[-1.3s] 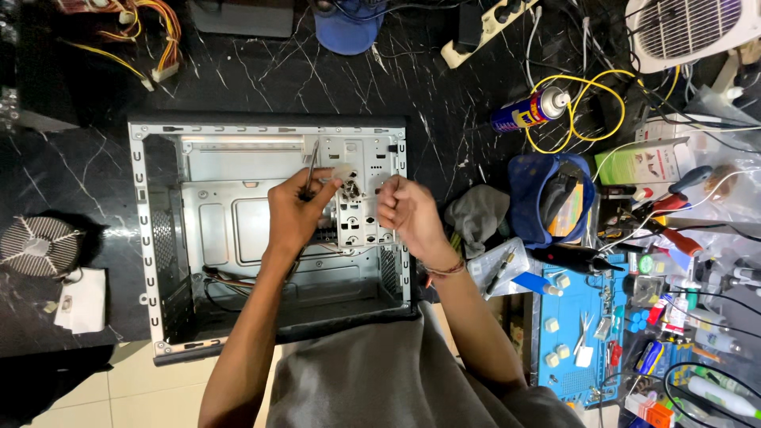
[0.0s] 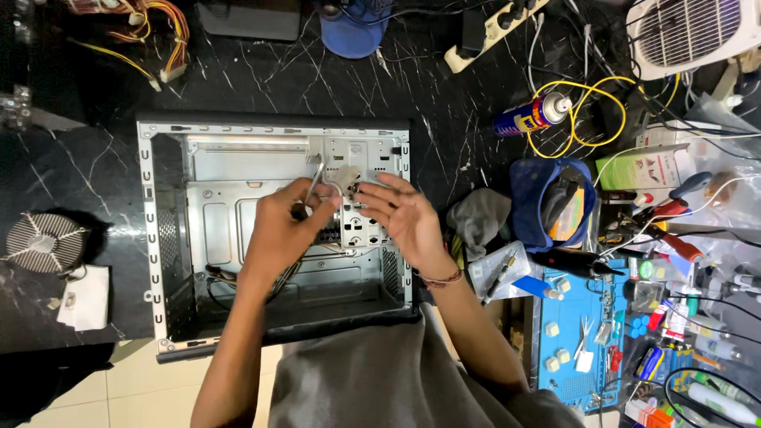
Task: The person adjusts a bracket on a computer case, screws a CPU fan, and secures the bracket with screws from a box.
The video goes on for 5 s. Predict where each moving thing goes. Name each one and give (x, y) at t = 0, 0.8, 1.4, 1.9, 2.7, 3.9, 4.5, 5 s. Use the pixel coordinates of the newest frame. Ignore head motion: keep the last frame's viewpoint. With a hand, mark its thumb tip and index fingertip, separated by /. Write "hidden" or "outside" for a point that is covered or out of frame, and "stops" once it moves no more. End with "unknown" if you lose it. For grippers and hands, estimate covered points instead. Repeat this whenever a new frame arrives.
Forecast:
green and black screwdriver: (301, 208) (357, 227) (356, 224) (360, 222) (379, 238) (360, 228) stops
left hand: (338, 207)/(332, 206) (377, 225)/(367, 220) (373, 220)/(366, 216) (379, 222)/(366, 208) (408, 228)/(408, 216) (370, 225)/(369, 232) (363, 230)/(362, 237) (362, 234)/(358, 236)
right hand: (402, 193)/(377, 174) (412, 193)/(372, 178) (416, 196)/(381, 172) (413, 198)/(386, 174) (417, 186)/(386, 177) (396, 200)/(411, 210) (400, 204)/(397, 196) (395, 205)/(392, 197)

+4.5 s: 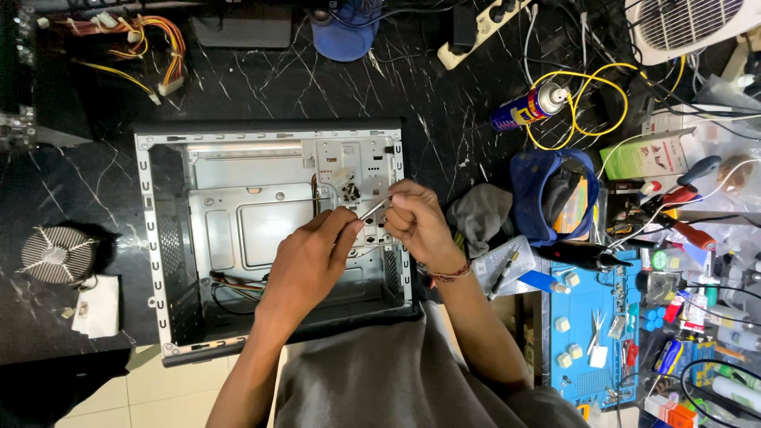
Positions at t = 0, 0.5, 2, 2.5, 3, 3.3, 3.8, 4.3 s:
green and black screwdriver: (354, 224) (354, 224) (381, 269) (409, 266) (405, 221) (394, 224) (418, 231) (426, 236)
left hand: (354, 225)/(354, 233) (355, 230)/(351, 232) (366, 229)/(378, 225) (379, 227)/(393, 238) (317, 201)/(327, 208) (328, 233)/(329, 202) (319, 246)/(334, 224) (320, 248)/(332, 227)
right hand: (394, 200)/(390, 191) (389, 201)/(385, 193) (416, 283)/(397, 272) (427, 277)/(420, 229) (390, 238)/(398, 217) (400, 234)/(406, 217) (415, 239)/(429, 230) (415, 241)/(433, 237)

